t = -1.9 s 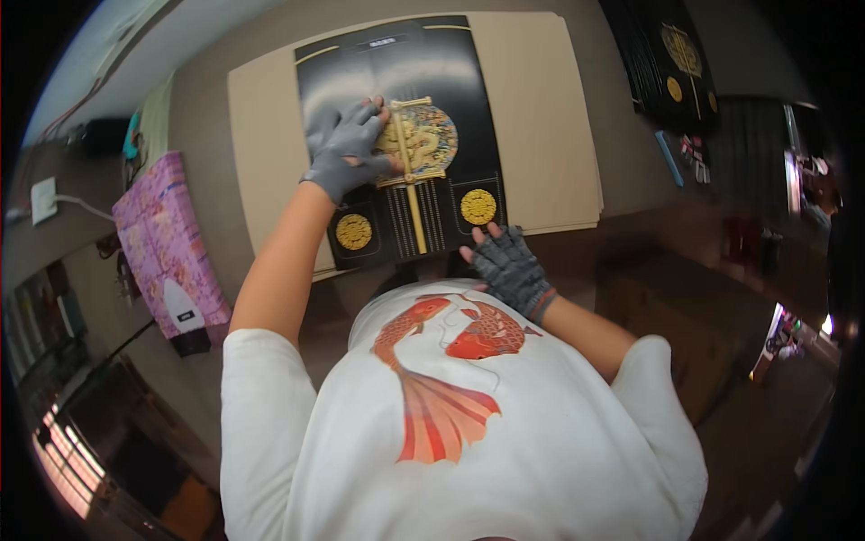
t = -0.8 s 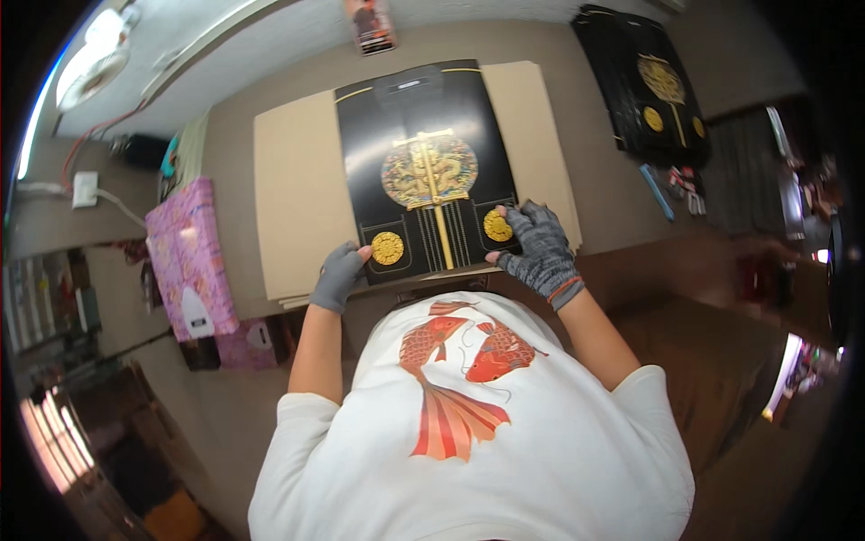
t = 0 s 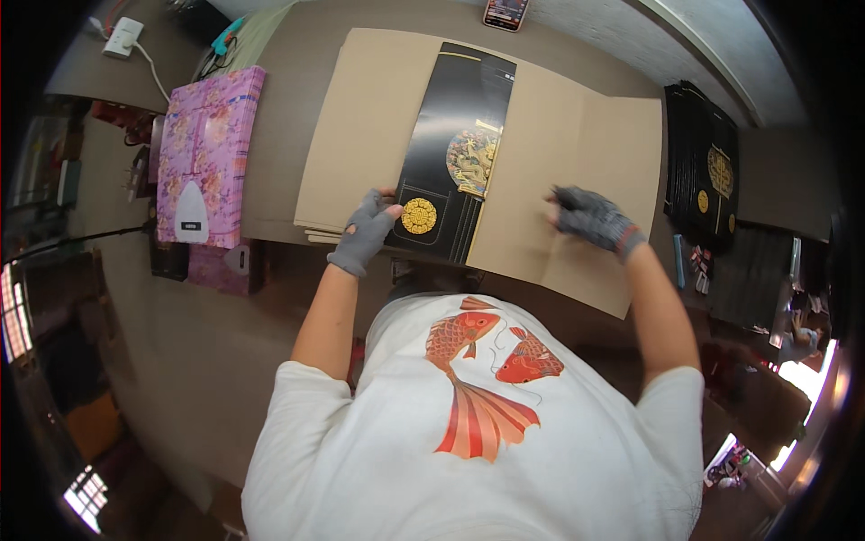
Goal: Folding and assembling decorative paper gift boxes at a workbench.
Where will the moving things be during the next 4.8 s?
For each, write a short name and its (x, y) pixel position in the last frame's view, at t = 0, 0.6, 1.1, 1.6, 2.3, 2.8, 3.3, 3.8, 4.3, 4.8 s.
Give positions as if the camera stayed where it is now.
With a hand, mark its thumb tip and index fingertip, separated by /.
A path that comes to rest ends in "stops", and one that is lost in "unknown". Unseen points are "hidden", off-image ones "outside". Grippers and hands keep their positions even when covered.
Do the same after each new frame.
black and gold dragon paper box sheet: (503, 169) (501, 170) (507, 172) (508, 171) (511, 161) (489, 136) (489, 155) (503, 163) (489, 159) (485, 164)
left hand: (398, 207)/(399, 193) (445, 246)/(429, 195) (454, 268)/(438, 196) (466, 269)/(459, 206) (482, 275)/(465, 211) (488, 245)/(481, 208) (470, 219)/(469, 196) (464, 169)/(465, 128) (477, 200)/(483, 142) (472, 200)/(481, 144)
right hand: (553, 222)/(554, 200) (487, 182)/(495, 184) (475, 200)/(490, 210) (476, 206)/(490, 214) (432, 51)/(436, 24) (398, 231)/(360, 214) (433, 167)/(399, 117) (632, 219)/(613, 187) (502, 163)/(522, 129) (534, 96)/(557, 73)

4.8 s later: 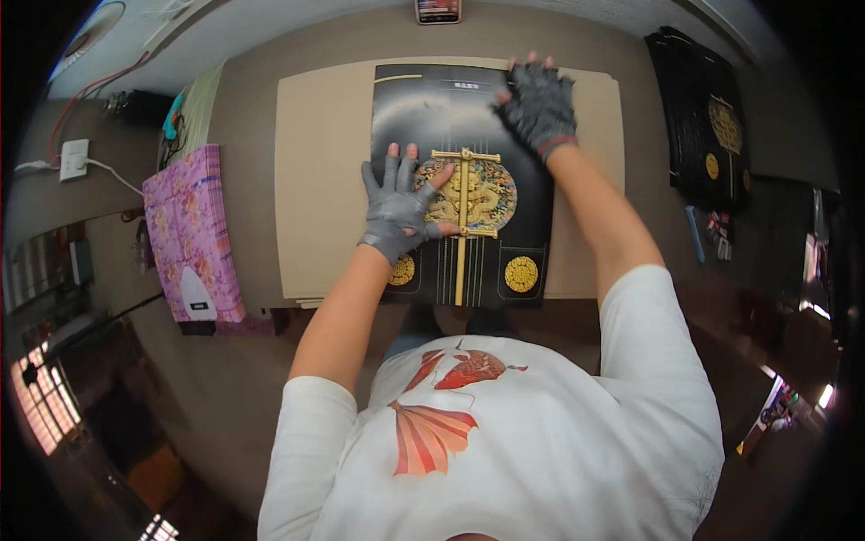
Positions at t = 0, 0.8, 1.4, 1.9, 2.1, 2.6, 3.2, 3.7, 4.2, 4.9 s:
black and gold dragon paper box sheet: (462, 185) (504, 177) (719, 144) (718, 124) stops
left hand: (456, 231)/(451, 168) (404, 204)/(411, 200) (526, 231)/(519, 229) (496, 219)/(497, 219) (499, 218)/(506, 216) (511, 246)/(528, 226) (479, 213)/(487, 158) (465, 183)/(479, 157) (472, 168)/(477, 157) (462, 205)/(457, 185)
right hand: (499, 93)/(518, 58) (582, 276)/(580, 252) (727, 209)/(717, 209) (700, 185)/(694, 185) (638, 287)/(626, 288) (441, 430)/(444, 431) (426, 421)/(431, 416) (441, 416)/(443, 411) (431, 401)/(432, 395) (424, 412)/(428, 408)

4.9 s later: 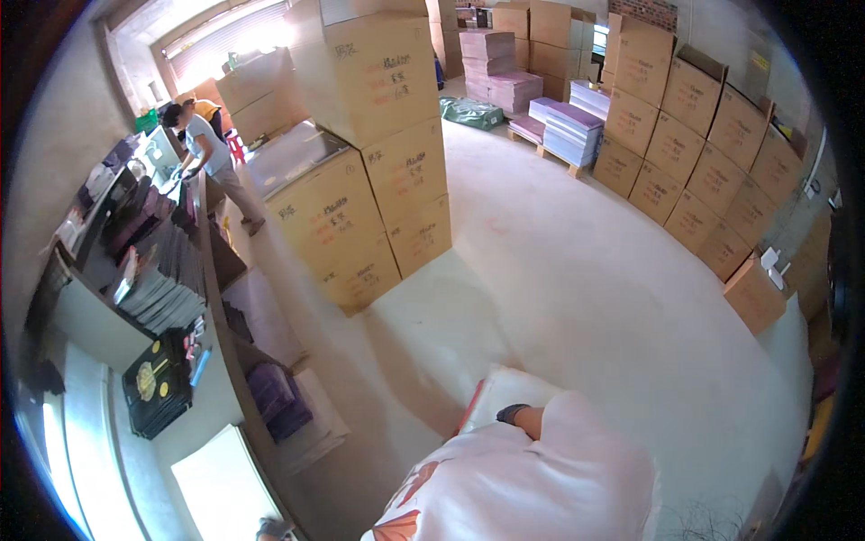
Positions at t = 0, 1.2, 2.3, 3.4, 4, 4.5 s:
stack of tan paper sheets: (223, 490) (223, 490) (223, 490) (241, 528) (255, 525) (230, 516)
left hand: (279, 522)/(274, 527) (306, 533)/(300, 538) outside outside outside outside
right hand: (496, 427)/(498, 421) (491, 432)/(490, 426) (293, 426)/(269, 407) (255, 439)/(225, 453) (234, 411)/(228, 414) (262, 416)/(253, 418)

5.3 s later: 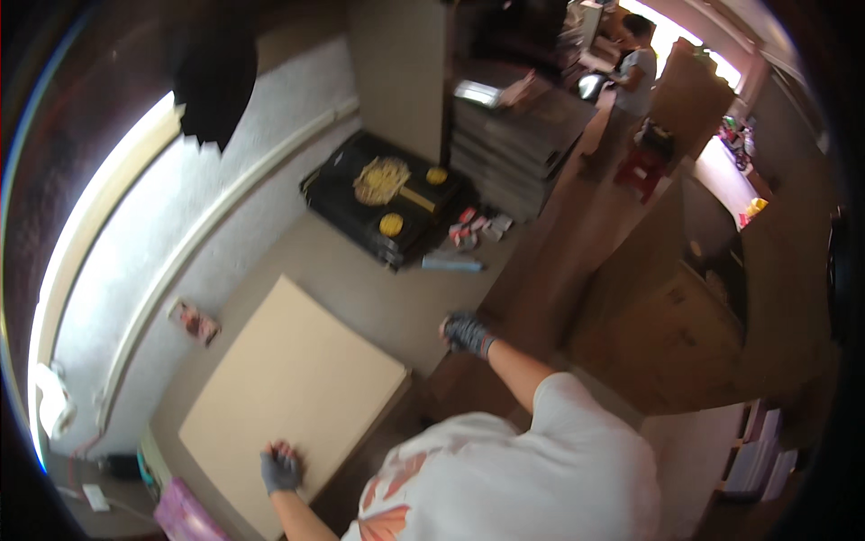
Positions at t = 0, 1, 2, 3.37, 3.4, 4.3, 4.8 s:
right hand: (441, 328)/(443, 329) (433, 328)/(434, 332) (435, 329)/(437, 334) (435, 329)/(439, 331) (435, 330)/(438, 331) (433, 327)/(436, 331) (485, 369)/(485, 371)

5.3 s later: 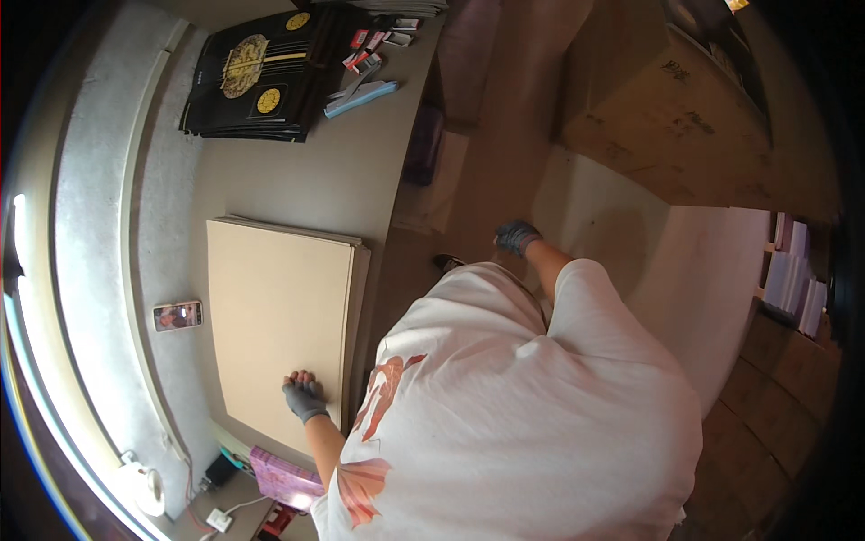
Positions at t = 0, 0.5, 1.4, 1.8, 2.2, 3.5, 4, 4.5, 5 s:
stack of tan paper sheets: (280, 325) (280, 325) (280, 325) (280, 325) (280, 325) (280, 325) (281, 347) (269, 361) (261, 389)
left hand: (283, 375)/(293, 374) (300, 356)/(304, 352) (380, 451)/(370, 445) (375, 466)/(367, 460) (389, 458)/(386, 454) (332, 435)/(317, 439) (321, 433)/(310, 444) (323, 429)/(310, 440) (318, 429)/(304, 442)
right hand: (496, 242)/(500, 239) (470, 215)/(479, 206) (370, 416)/(369, 409) (368, 445)/(370, 435) (347, 441)/(349, 432) (392, 283)/(378, 246) (351, 233)/(328, 187) (351, 243)/(326, 196) (354, 231)/(334, 187)

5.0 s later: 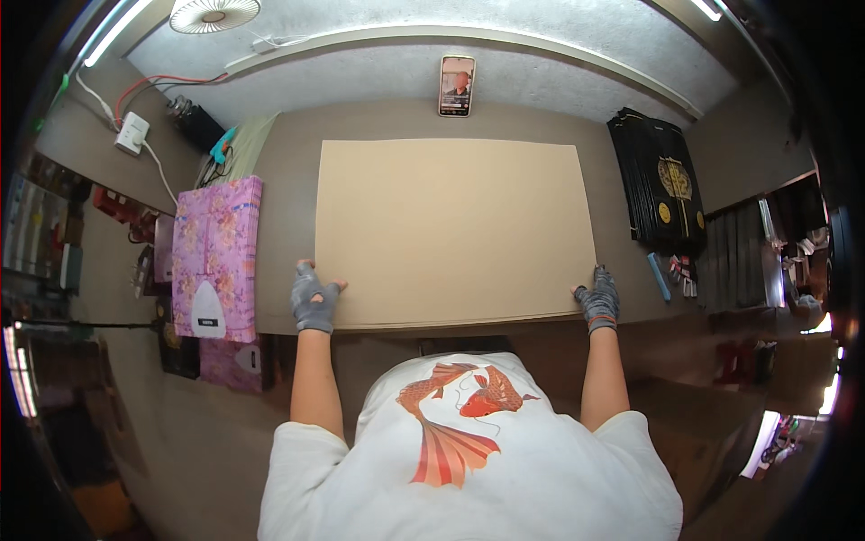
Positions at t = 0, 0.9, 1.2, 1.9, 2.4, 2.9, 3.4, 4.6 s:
stack of tan paper sheets: (456, 230) (363, 211) stops
black and gold paper box sheet with tan back: (456, 230) (447, 233) (477, 236) stops
left hand: (337, 281)/(308, 263) (307, 263)/(307, 249) (412, 266)/(400, 207) (437, 280)/(430, 216) (437, 288)/(430, 214) (431, 294)/(431, 218) (430, 289)/(433, 215) unknown
right hand: (572, 290)/(600, 266) (589, 245)/(582, 242) (589, 242)/(591, 223) (576, 246)/(581, 234) stops

